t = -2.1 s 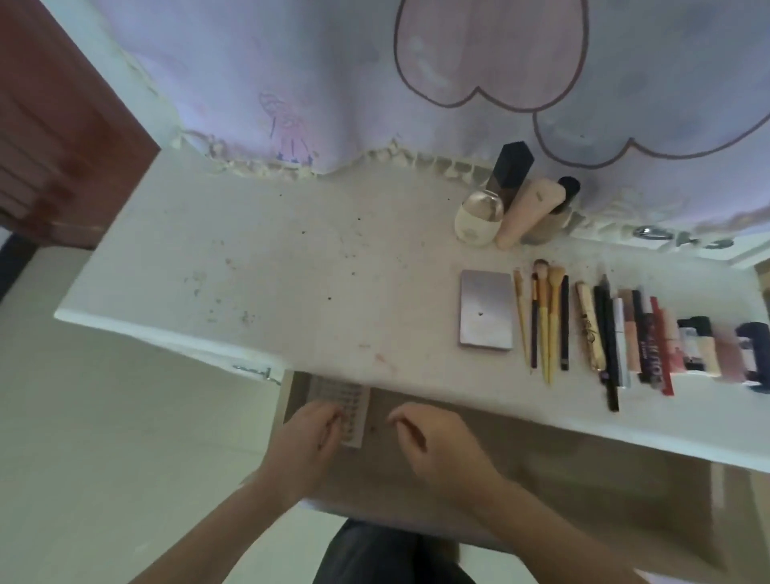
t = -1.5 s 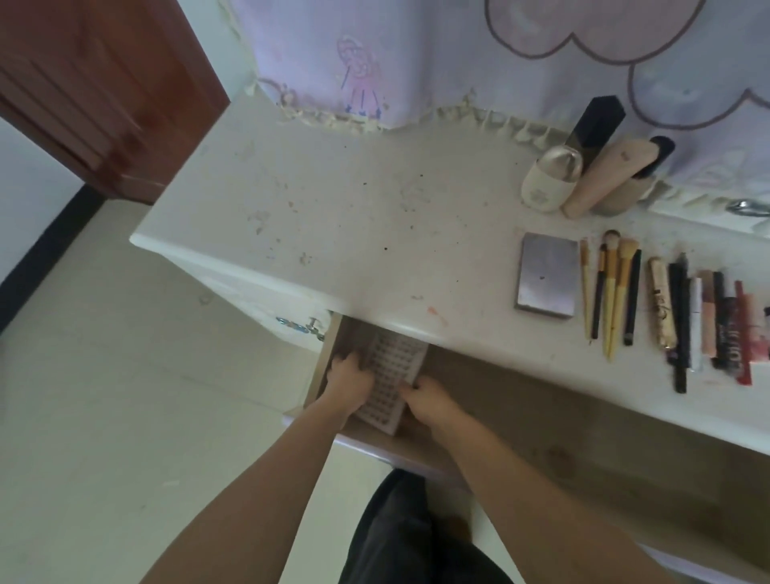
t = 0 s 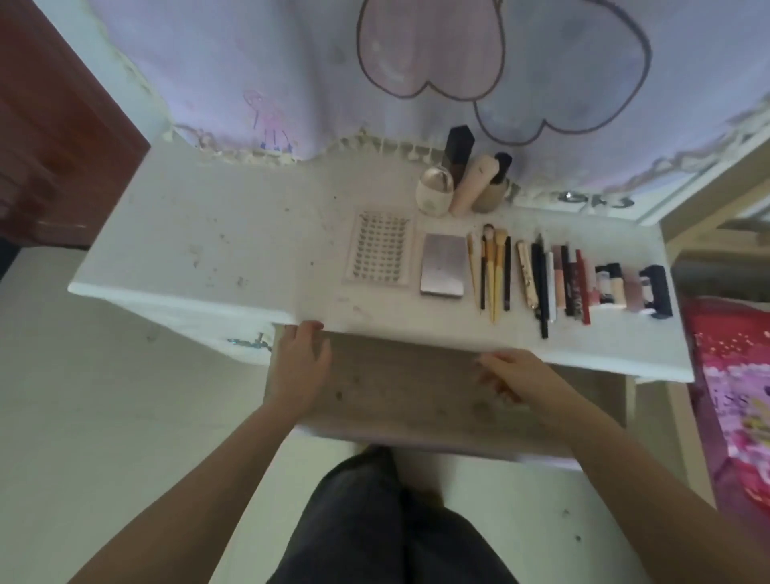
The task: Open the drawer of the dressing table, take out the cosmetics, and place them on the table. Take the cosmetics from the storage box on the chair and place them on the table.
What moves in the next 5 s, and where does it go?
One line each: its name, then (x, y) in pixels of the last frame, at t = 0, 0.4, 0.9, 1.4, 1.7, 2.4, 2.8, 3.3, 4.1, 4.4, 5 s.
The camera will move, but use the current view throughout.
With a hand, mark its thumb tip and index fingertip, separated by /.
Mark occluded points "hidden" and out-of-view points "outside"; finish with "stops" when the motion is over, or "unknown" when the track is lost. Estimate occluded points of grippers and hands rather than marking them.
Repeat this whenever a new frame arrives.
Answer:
lilac wooden drawer: (451, 403) (457, 414) (460, 409) (458, 369) (457, 366) (461, 377) (461, 377) (461, 377) hidden hidden hidden
left hand: (325, 340)/(320, 325) (316, 429)/(309, 427) (351, 396)/(331, 401) (354, 324)/(344, 336) (365, 330)/(360, 333) (604, 228)/(615, 179) (615, 406)/(634, 366) outside outside unknown
right hand: (480, 358)/(472, 367) (538, 465)/(523, 459) (565, 450)/(549, 450) (553, 378)/(565, 370) (552, 378)/(540, 379) (638, 266)/(671, 221) (638, 451)/(703, 439) outside outside outside unknown

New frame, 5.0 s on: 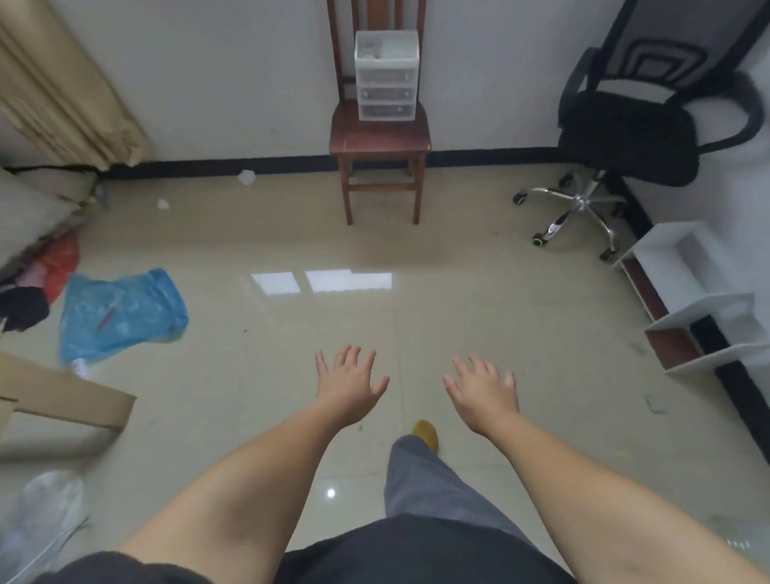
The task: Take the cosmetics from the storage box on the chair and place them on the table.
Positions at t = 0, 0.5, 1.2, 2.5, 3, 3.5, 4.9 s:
small round makeup pot: hidden hidden (372, 12) (371, 17) (385, 15) (374, 9) (375, 474)
pink blush compact: hidden hidden (375, 28) (372, 47) (373, 47) (357, 17) (431, 503)
small white square compact: hidden hidden (371, 28) hidden hidden (353, 24) (442, 515)
left hand: (384, 373)/(369, 347) (375, 206)/(364, 197) (377, 78)/(368, 77) (369, 64)/(369, 61) (370, 63)/(371, 58) (357, 37)/(350, 31) (436, 502)/(430, 547)
right hand: (448, 374)/(456, 355) (429, 195)/(434, 191) (414, 70)/(416, 72) (375, 41)/(374, 38) (387, 40)/(388, 36) (375, 30)/(371, 26) (372, 465)/(357, 493)

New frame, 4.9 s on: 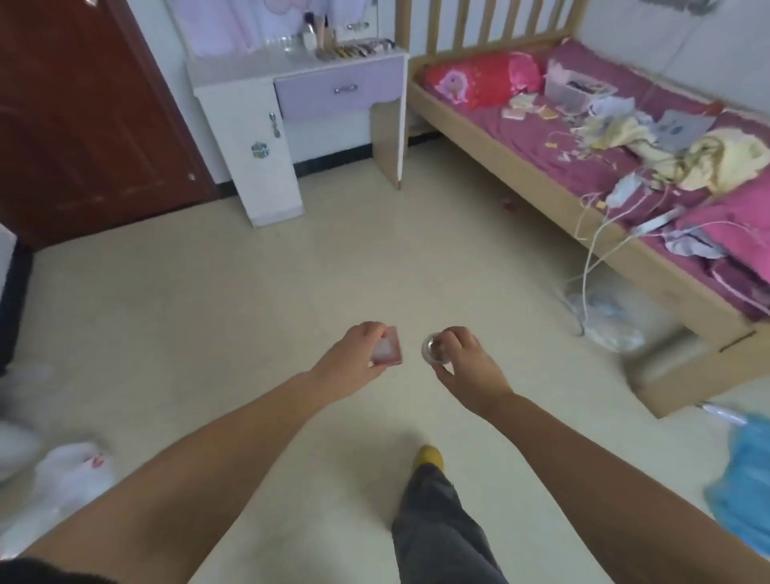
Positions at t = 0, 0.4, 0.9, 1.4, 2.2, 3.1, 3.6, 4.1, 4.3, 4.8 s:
small round makeup pot: (436, 349) (373, 197) (312, 107) (301, 60) (285, 40) (285, 43) (285, 43) (285, 43) (285, 43) hidden
pink blush compact: (392, 347) (337, 206) (284, 109) (276, 59) (273, 38) (274, 48) (274, 48) (274, 48) (274, 48) hidden
small white square compact: (381, 349) (331, 215) (280, 115) (273, 64) (271, 41) (265, 50) (261, 49) (258, 47) (258, 47) hidden
left hand: (386, 360)/(382, 335) (337, 222)/(327, 207) (287, 121)/(280, 112) (279, 66)/(272, 63) (278, 43)/(271, 43) (264, 53)/(264, 49) (260, 51)/(260, 49) (301, 23)/(304, 29) (333, 41)/(336, 48) (341, 153)/(350, 164)
right hand: (439, 360)/(439, 341) (378, 208)/(374, 198) (315, 118)/(314, 112) (303, 69)/(302, 65) (286, 45)/(286, 43) (274, 60)/(272, 63) (274, 63)/(273, 66) (313, 33)/(321, 37) (341, 58)/(352, 64) (322, 175)/(332, 192)

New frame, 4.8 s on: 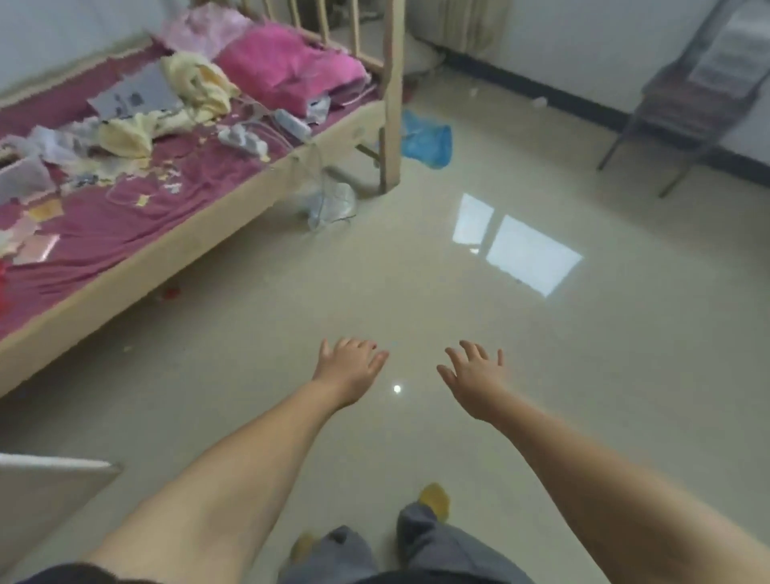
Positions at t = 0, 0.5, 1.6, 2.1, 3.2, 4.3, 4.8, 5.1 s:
clear plastic organizer drawer: (730, 51) (730, 51) (730, 51) (730, 51) (750, 50) (738, 63) stops
pale square eyeshadow case: hidden hidden hidden hidden hidden (743, 34) (731, 56) (729, 56)
left hand: (382, 351)/(374, 349) (586, 293)/(567, 291) (734, 81)/(715, 88) (742, 24)/(727, 32) (726, 35)/(747, 25) (728, 33)/(747, 26) (721, 57)/(733, 50) (721, 59)/(734, 53)
right hand: (441, 363)/(447, 349) (627, 322)/(631, 323) outside outside/(768, 53) (743, 51)/(747, 47) (733, 67)/(731, 69) (748, 67)/(747, 63) (750, 58)/(752, 58)

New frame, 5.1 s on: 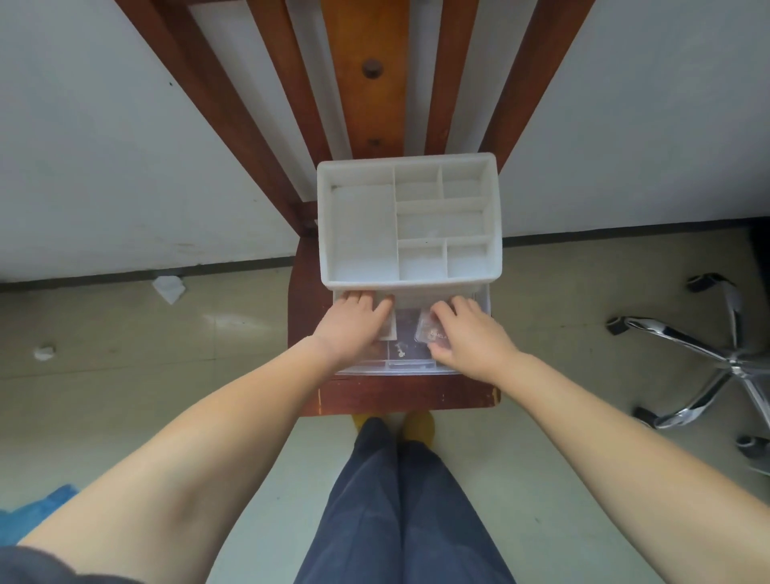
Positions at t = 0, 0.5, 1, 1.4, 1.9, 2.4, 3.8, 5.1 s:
clear plastic organizer drawer: (409, 336) (412, 335) (410, 293) hidden hidden hidden hidden hidden
pale square eyeshadow case: (384, 324) (376, 425) (382, 339) (335, 309) outside outside hidden hidden
clear square case with pinkish-brown makeup: (432, 329) (460, 413) (440, 334) (409, 297) (256, 548) outside hidden hidden
left hand: (375, 335)/(388, 290) (391, 431)/(381, 373) (390, 350)/(384, 284) (351, 331)/(325, 264) outside outside unknown
right hand: (431, 342)/(432, 313) (448, 412)/(447, 374) (431, 337)/(442, 285) (405, 316)/(417, 295) (277, 563)/(255, 522) outside unknown

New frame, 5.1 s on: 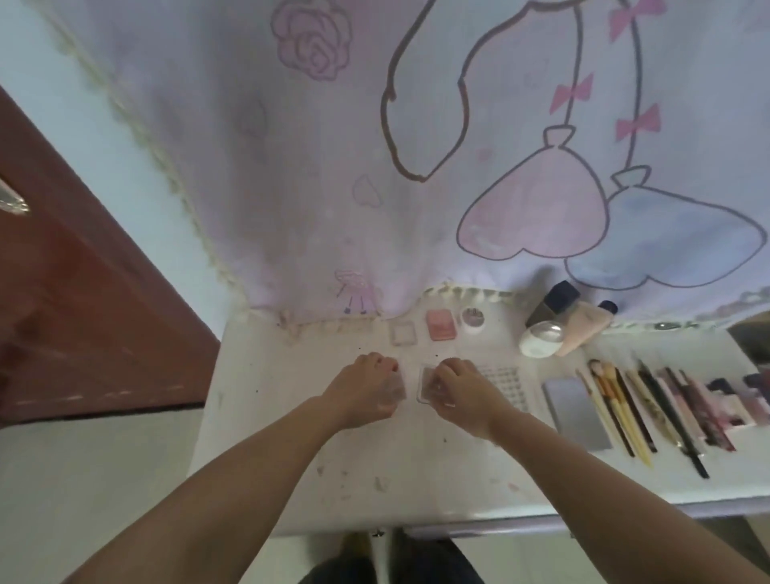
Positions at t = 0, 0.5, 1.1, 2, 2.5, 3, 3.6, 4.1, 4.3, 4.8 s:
left hand: (396, 400)/(394, 366) (393, 388)/(391, 351) (513, 420)/(529, 390) unknown
right hand: (434, 399)/(435, 378) (429, 383)/(428, 359) (562, 469)/(591, 450) unknown

